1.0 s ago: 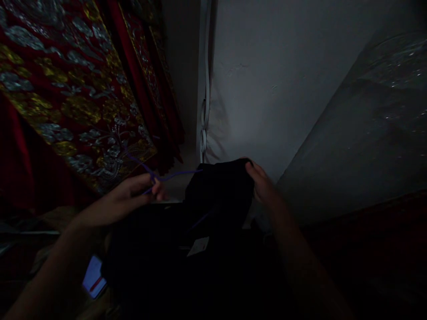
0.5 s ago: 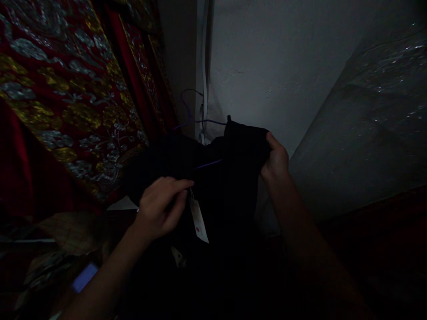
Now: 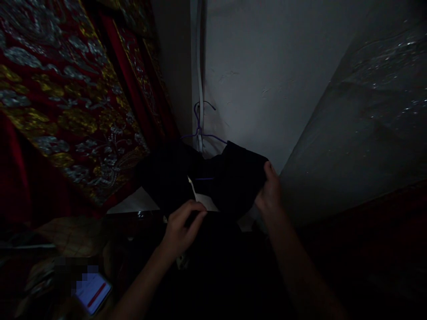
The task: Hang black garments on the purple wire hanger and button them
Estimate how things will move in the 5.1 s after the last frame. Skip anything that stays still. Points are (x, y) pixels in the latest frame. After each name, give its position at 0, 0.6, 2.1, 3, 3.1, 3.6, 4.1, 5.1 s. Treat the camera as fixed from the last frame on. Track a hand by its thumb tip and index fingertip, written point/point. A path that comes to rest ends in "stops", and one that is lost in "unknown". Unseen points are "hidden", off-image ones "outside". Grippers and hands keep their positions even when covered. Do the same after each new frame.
black garment: (210, 222) (211, 223) (207, 224) (208, 222) (208, 221) (209, 222) (210, 230) (222, 248)
left hand: (201, 213)/(203, 212) (192, 207)/(204, 193) (205, 238)/(180, 218) (201, 225)/(195, 208) (202, 218)/(199, 199) (182, 154)/(183, 155) unknown
right hand: (266, 162)/(260, 159) (267, 158)/(258, 156) (207, 236)/(211, 244) (212, 148)/(213, 155) (211, 153)/(211, 161) (201, 171)/(208, 176) (210, 213)/(213, 220) (226, 172)/(219, 170)

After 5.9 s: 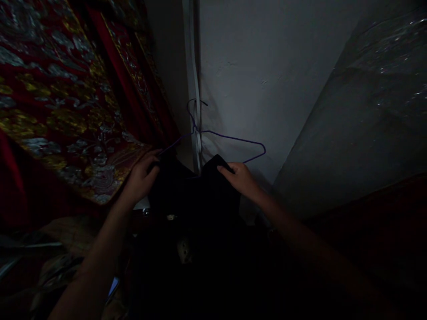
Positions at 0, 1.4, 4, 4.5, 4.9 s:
black garment: (200, 238) (217, 213) (204, 192) (207, 199) (182, 211)
purple wire hanger: (199, 147) (199, 140) (217, 130) (217, 127) (200, 134)
left hand: (157, 168)/(161, 167) (161, 160)/(168, 155) unknown
right hand: (219, 167)/(228, 178) (240, 135)/(251, 145) (247, 166)/(256, 150) (248, 156)/(254, 141) (242, 164)/(246, 146)

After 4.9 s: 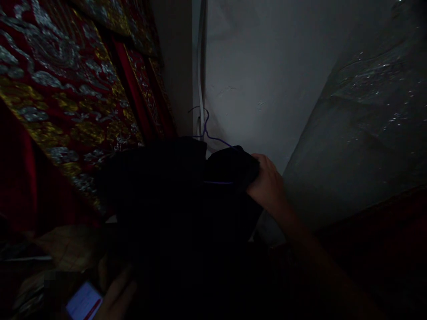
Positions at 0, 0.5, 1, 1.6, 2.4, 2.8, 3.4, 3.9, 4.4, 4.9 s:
black garment: (183, 222) (196, 233) (206, 236) (203, 233) (207, 237) (208, 239) (200, 243) (202, 278) (220, 261) (194, 259)
purple wire hanger: (205, 148) (207, 157) stops
right hand: (243, 177)/(246, 160) (243, 183)/(247, 164) (228, 203)/(237, 185) (208, 231)/(208, 246) (211, 173)/(209, 182) (209, 179)/(209, 188) (213, 212)/(213, 224) (195, 228)/(195, 214) (222, 193)/(229, 197) (221, 177)/(218, 176)

